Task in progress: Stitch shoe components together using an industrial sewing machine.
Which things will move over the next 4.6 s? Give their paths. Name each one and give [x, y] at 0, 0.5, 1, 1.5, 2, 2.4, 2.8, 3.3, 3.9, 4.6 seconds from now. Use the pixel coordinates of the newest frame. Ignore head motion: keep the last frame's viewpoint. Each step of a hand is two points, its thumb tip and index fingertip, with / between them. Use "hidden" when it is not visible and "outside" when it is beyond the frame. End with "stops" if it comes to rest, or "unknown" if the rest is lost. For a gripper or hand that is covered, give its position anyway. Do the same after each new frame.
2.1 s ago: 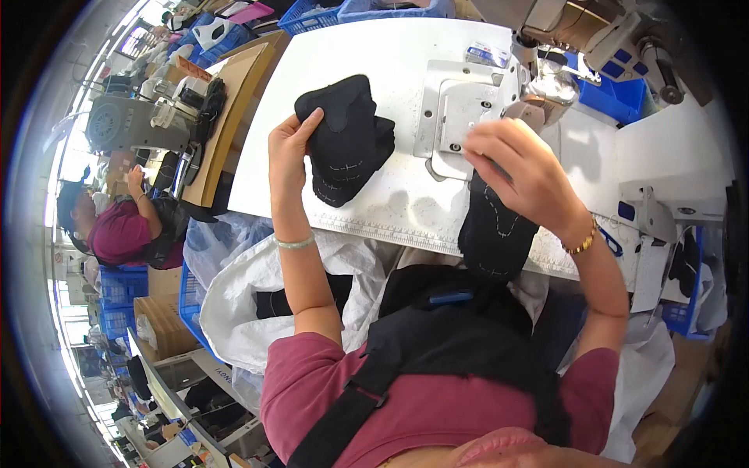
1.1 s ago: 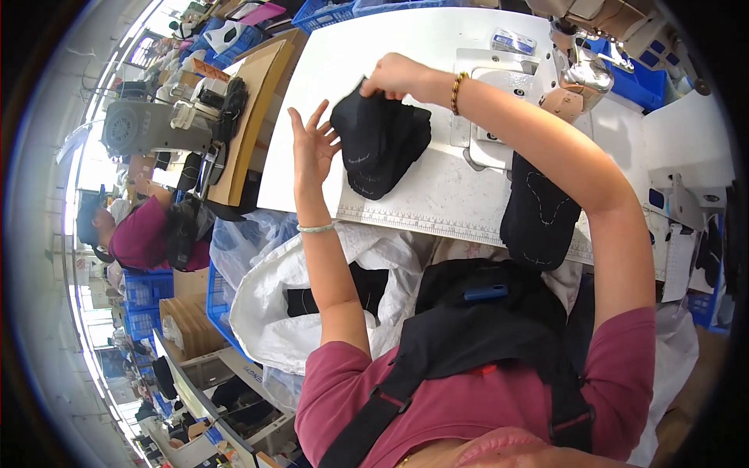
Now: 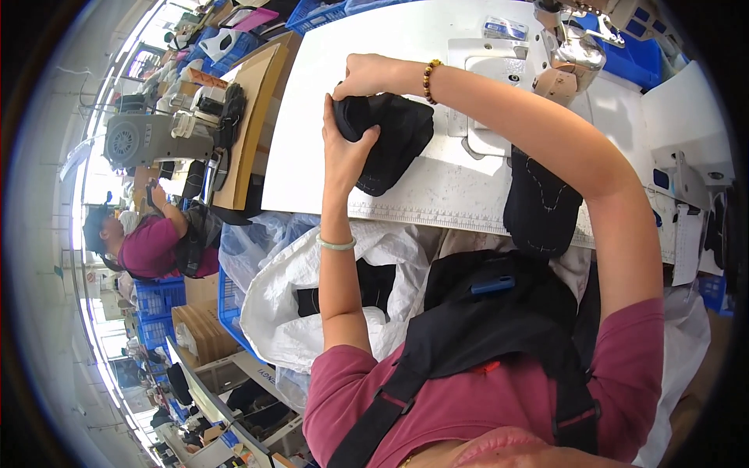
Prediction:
stack of stitched black shoe tongues: [386, 136] [382, 135] [402, 132] [411, 133] [417, 129] [401, 136] [404, 138] [407, 149] [358, 147] [396, 145]
left hand: [375, 128]/[326, 97] [365, 134]/[318, 94] [406, 157]/[356, 105] [404, 158]/[350, 108] [414, 168]/[382, 100] [400, 168]/[349, 111] [406, 170]/[355, 110] [405, 177]/[361, 128] [373, 149]/[326, 109] [410, 160]/[384, 96]
right hand: [337, 100]/[354, 91] [330, 95]/[339, 83] [363, 118]/[394, 104] [353, 121]/[373, 114] [385, 109]/[414, 104] [358, 130]/[383, 116] [364, 104]/[390, 104] [368, 120]/[390, 122] [401, 105]/[417, 89] [429, 145]/[405, 62]

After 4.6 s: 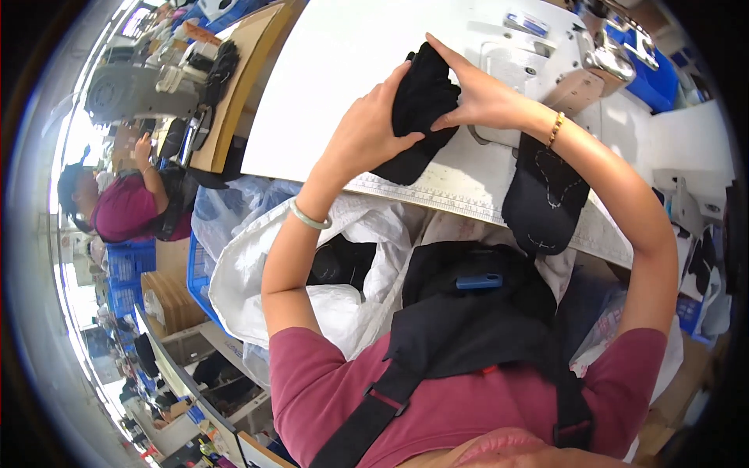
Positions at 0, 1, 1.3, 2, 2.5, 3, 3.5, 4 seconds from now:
stack of stitched black shoe tongues: [419, 111] [388, 91] [423, 115] [408, 138] [408, 157] [371, 185] [389, 142] [352, 130]
thin white elastic band: hidden [639, 209] [641, 219] [499, 270] [414, 115] [435, 122] [426, 107] [372, 103]
left hand: [414, 135]/[399, 64] [333, 103]/[351, 85] [382, 117]/[408, 91] [403, 141]/[381, 92] [429, 143]/[413, 100] [442, 134]/[413, 101] [406, 132]/[384, 101] [358, 119]/[356, 117]
right hand: [437, 122]/[427, 34] [642, 209]/[647, 214] [644, 215]/[648, 220] [564, 279]/[513, 275] [430, 134]/[408, 84] [444, 129]/[403, 93] [463, 96]/[425, 56] [435, 81]/[435, 100]

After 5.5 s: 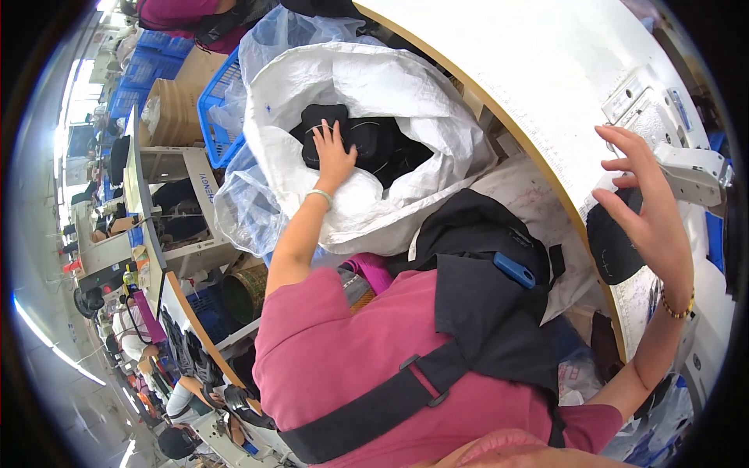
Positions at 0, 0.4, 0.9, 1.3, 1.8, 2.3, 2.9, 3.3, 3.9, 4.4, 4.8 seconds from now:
stack of stitched black shoe tongues: [324, 129] [334, 115] [321, 145] [437, 131] stops
left hand: [344, 142]/[335, 122] [355, 130]/[329, 102] [337, 121]/[320, 108] [598, 110]/[592, 108] [634, 128]/[621, 127] [568, 109]/[562, 115] [572, 110]/[567, 117] [574, 111]/[568, 117] [577, 113]/[572, 119] [569, 109]/[564, 114] [578, 112]/[571, 117]
right hand: [603, 193]/[601, 134] [631, 289]/[645, 231] [682, 273]/[686, 264] [677, 238]/[682, 234] unknown

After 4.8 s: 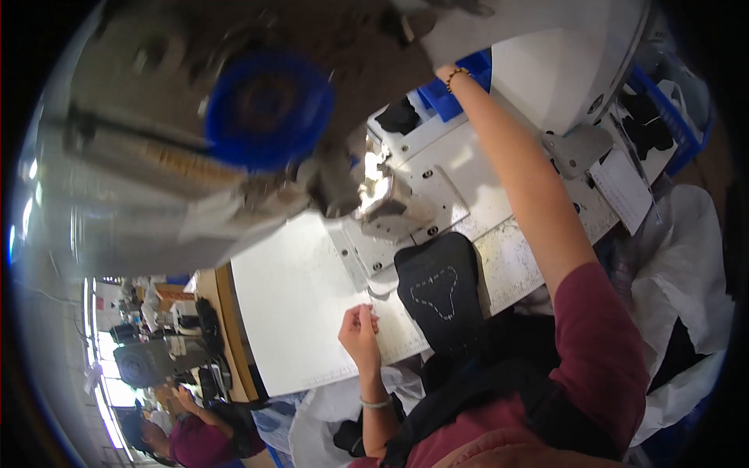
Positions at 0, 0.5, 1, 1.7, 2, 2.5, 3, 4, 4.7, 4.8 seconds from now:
stack of small black patches: hidden [456, 238] [470, 214] [433, 204] stops
black mesh shoe tongue with chalk outline: [439, 292] [439, 292] [439, 292] [439, 293] [432, 296] [430, 294] [428, 297] [400, 268] [393, 255] [394, 255]
black T-shaped patch: hidden hidden hidden hidden [464, 208] [475, 222] [483, 228] [412, 240] [405, 231] [405, 232]
black T-shaped patch: hidden hidden hidden hidden hidden [497, 212] [497, 183] [485, 198] stops
left hand: [363, 306]/[369, 307] [411, 276]/[419, 274] [412, 236]/[410, 224] [424, 298]/[404, 299] [408, 288]/[403, 286] [398, 287]/[393, 282] [396, 289]/[391, 284] [395, 265]/[404, 253] [394, 253]/[402, 248] [394, 255]/[401, 249]
right hand: [399, 48]/[417, 45] [465, 185]/[461, 152] [467, 184]/[454, 167] [484, 185]/[488, 171] [470, 201]/[479, 200] [487, 240]/[486, 233] [503, 204]/[507, 179] [422, 257]/[429, 241] [410, 245]/[426, 245] [411, 246]/[424, 247]

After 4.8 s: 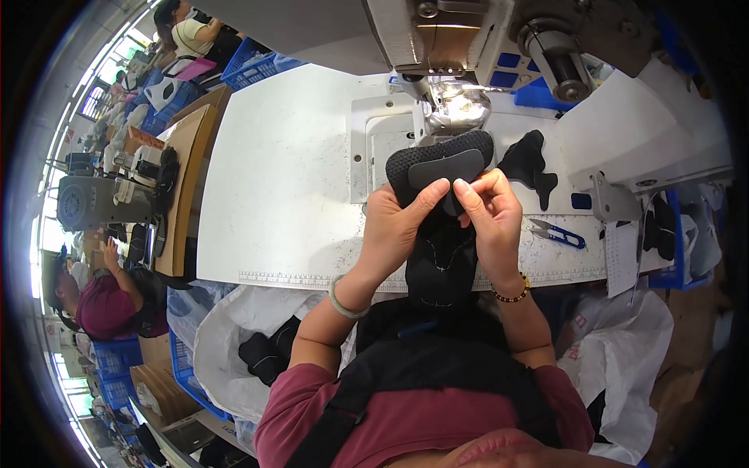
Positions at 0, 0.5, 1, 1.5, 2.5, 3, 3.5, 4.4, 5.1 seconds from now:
black mesh shoe tongue with chalk outline: [441, 184] [440, 187] [444, 204] [443, 205] [441, 189] [436, 184] [408, 160] [434, 141] [429, 147]
black T-shaped patch: [447, 171] [445, 172] [447, 185] [442, 174] [443, 158] [436, 160] [387, 136] [420, 110] [414, 112]
left hand: [440, 183]/[446, 183] [438, 185]/[445, 183] [439, 190]/[443, 184] [442, 187]/[447, 186] [435, 180]/[431, 175] [437, 172]/[430, 169] [390, 145]/[390, 136] [405, 98]/[410, 93] [408, 95]/[413, 88]
right hand: [459, 186]/[469, 194] [458, 188]/[470, 197] [478, 177]/[492, 156] [469, 168]/[469, 168] [467, 158]/[463, 148] [458, 158]/[459, 147] [451, 177]/[432, 173] [467, 152]/[447, 127] [465, 159]/[442, 133]

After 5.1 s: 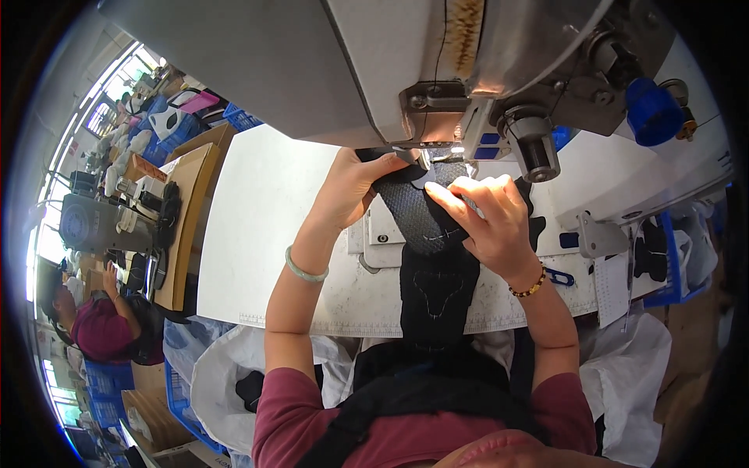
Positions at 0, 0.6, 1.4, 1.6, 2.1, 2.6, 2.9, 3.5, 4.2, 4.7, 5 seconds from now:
black mesh shoe tongue with chalk outline: [421, 205] [419, 201] [419, 191] [420, 186] [422, 181] [423, 184] [417, 187] [419, 188] [424, 188] [441, 181] [439, 182]
black T-shaped patch: [408, 167] [414, 166] [403, 164] [400, 157] [389, 163] [387, 169] [391, 177] [399, 185] [418, 195] [433, 200] [430, 199]
left hand: [402, 153]/[407, 146] [409, 166]/[410, 147] [401, 160]/[406, 150] [401, 156]/[406, 147] [402, 167]/[406, 153] [391, 175]/[399, 167] [398, 158]/[409, 154] [398, 173]/[405, 167] [406, 186]/[410, 184] [405, 215]/[428, 187] [407, 219]/[422, 173]
right hand: [455, 213]/[433, 191] [449, 215]/[428, 191] [464, 213]/[445, 192] [463, 212]/[441, 191] [458, 210]/[438, 193] [464, 198]/[449, 189] [464, 195]/[452, 185] [454, 207]/[461, 209] [452, 194]/[454, 222] [451, 197]/[460, 218] [452, 196]/[461, 216]

